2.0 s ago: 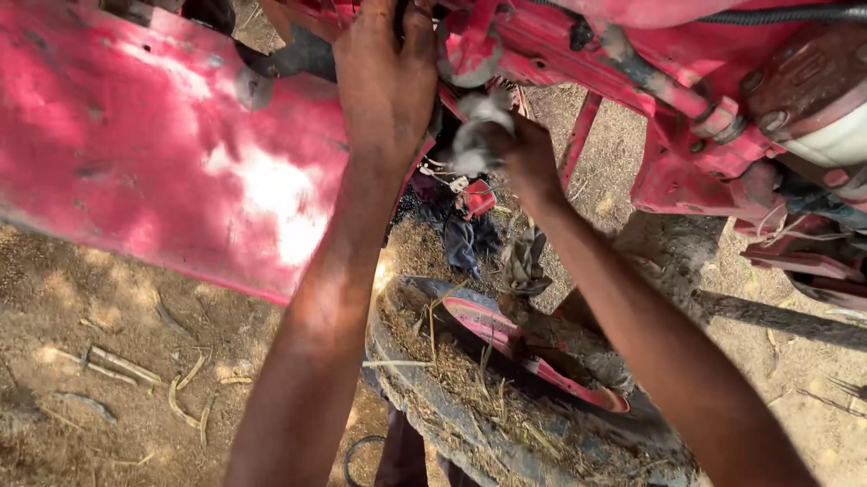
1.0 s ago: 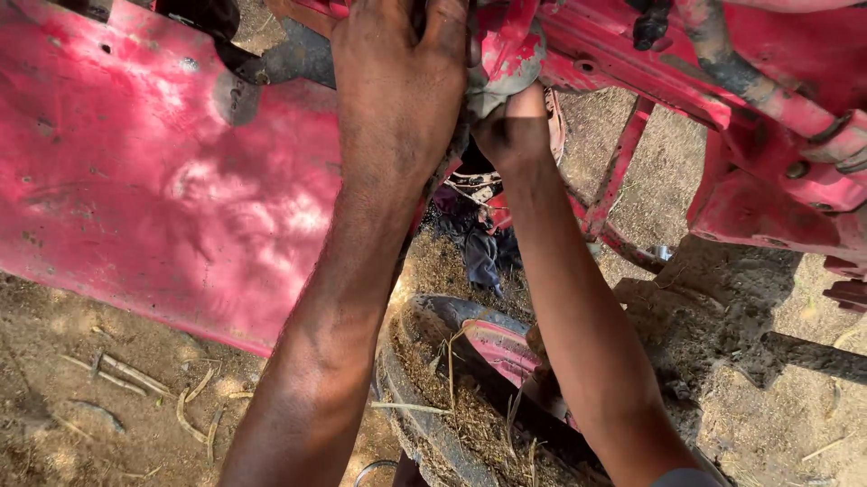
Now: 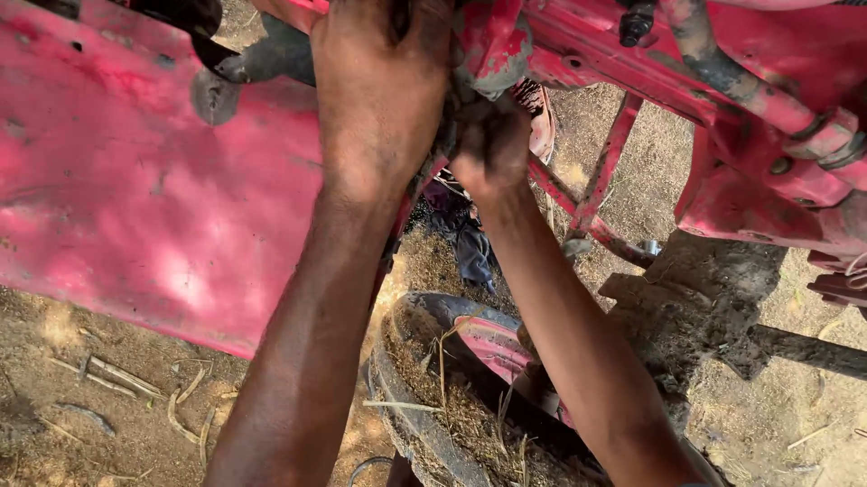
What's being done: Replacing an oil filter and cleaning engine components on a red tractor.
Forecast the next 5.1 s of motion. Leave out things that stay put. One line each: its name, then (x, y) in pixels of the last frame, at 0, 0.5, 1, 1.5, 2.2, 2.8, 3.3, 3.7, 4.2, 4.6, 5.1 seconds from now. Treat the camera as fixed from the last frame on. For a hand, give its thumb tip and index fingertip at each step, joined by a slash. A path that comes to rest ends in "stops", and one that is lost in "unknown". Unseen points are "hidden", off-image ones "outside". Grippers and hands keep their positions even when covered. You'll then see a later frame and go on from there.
grey cleaning rag: (474, 97) (520, 61) hidden hidden (494, 89) (494, 89) (494, 89) (494, 89) (521, 124) (552, 164) (509, 190)
left hand: outside/(418, 5) outside/(414, 17) outside/(415, 1) outside/(417, 7) outside/(416, 3) (431, 5)/outside (434, 5)/outside outside/(420, 1) (437, 9)/outside outside outside
right hand: (489, 75)/(452, 49) (536, 58)/(516, 43) (504, 56)/(477, 41) (479, 107)/(439, 44) (530, 70)/(508, 44) (508, 39)/(475, 22) (479, 64)/(448, 41) (523, 78)/(503, 59) (482, 105)/(459, 104) (624, 137)/(552, 113) (516, 205)/(522, 168)

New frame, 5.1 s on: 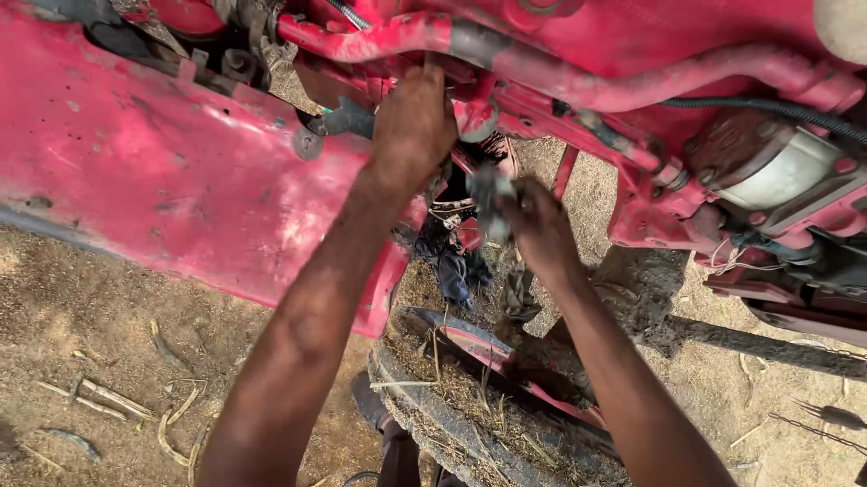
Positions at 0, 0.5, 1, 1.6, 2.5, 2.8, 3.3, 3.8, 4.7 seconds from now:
grey cleaning rag: (490, 200) hidden hidden hidden hidden (459, 156) hidden hidden (519, 199)
left hand: (444, 99)/(436, 83) (433, 88)/(437, 60) (437, 91)/(438, 59) (438, 91)/(438, 53) (444, 89)/(442, 59) (440, 90)/(438, 62) (438, 93)/(440, 55) (437, 93)/(439, 58) (427, 90)/(439, 62)
right hand: (495, 207)/(497, 188) (442, 68)/(449, 52) (461, 66)/(458, 55) (446, 92)/(447, 78) (439, 102)/(444, 90) (447, 123)/(454, 106) (445, 96)/(447, 92) (451, 89)/(456, 79) (550, 191)/(538, 173)

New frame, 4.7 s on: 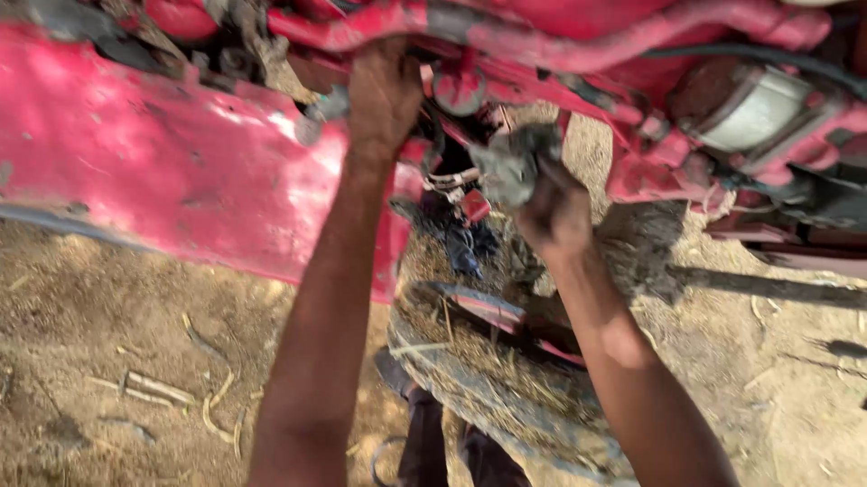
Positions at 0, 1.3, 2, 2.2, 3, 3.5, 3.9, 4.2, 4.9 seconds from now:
grey cleaning rag: (512, 165) (501, 239) (458, 402) (402, 460) outside outside outside outside outside
left hand: (408, 58)/(418, 27) (405, 359)/(422, 329) (425, 416)/(426, 384) outside outside unknown
right hand: (544, 153)/(530, 136) (502, 226)/(499, 235) (459, 443)/(447, 413) outside/(429, 425) outside outside outside unknown

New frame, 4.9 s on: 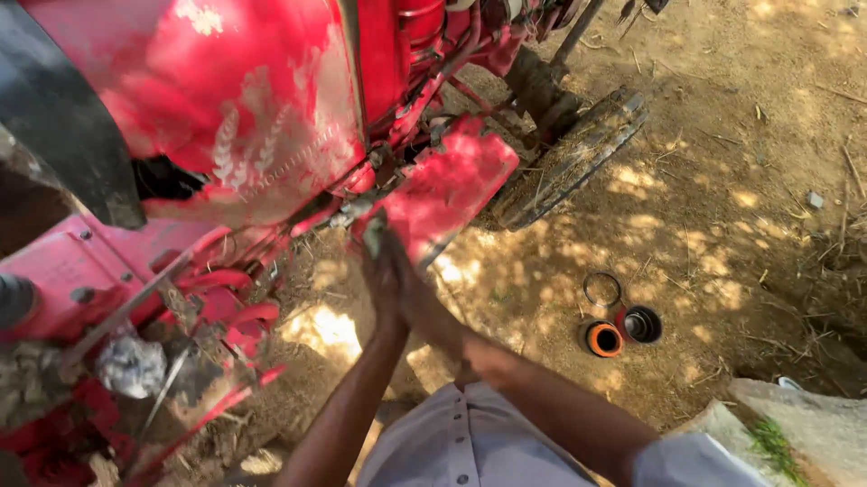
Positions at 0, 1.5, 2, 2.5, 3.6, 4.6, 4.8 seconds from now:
grey cleaning rag: (374, 233) (357, 171) (418, 213) (436, 215) (431, 198) (407, 188) (380, 251)
left hand: (382, 255)/(386, 240) (370, 175)/(343, 157) (416, 217)/(411, 193) (430, 225)/(426, 203) (433, 223)/(447, 214) (416, 210)/(382, 190) (391, 261)/(345, 249)
right hand: (402, 259)/(405, 221) (375, 230)/(369, 174) (410, 238)/(387, 219) (416, 271)/(391, 255) (469, 166)/(428, 159) (382, 208)/(343, 194) (355, 208)/(323, 249)

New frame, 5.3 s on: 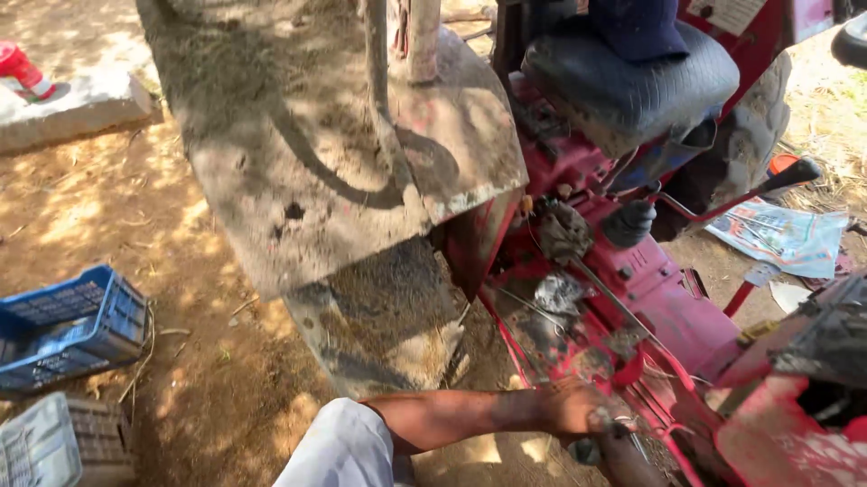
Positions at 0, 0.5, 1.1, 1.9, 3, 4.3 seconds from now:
grey cleaning rag: (596, 436) (614, 385) (597, 275) (588, 335) (606, 350) (619, 322)
left hand: (610, 432)/(623, 420) (591, 393)/(615, 366) (550, 264)/(591, 269) (591, 358)/(593, 352) (623, 359)/(629, 345) (596, 282)/(617, 307)
right hand: (604, 411)/(588, 398) (615, 410)/(610, 391) (605, 292)/(606, 276) (580, 342)/(582, 329) (619, 332)/(630, 325) (660, 328)/(660, 312)

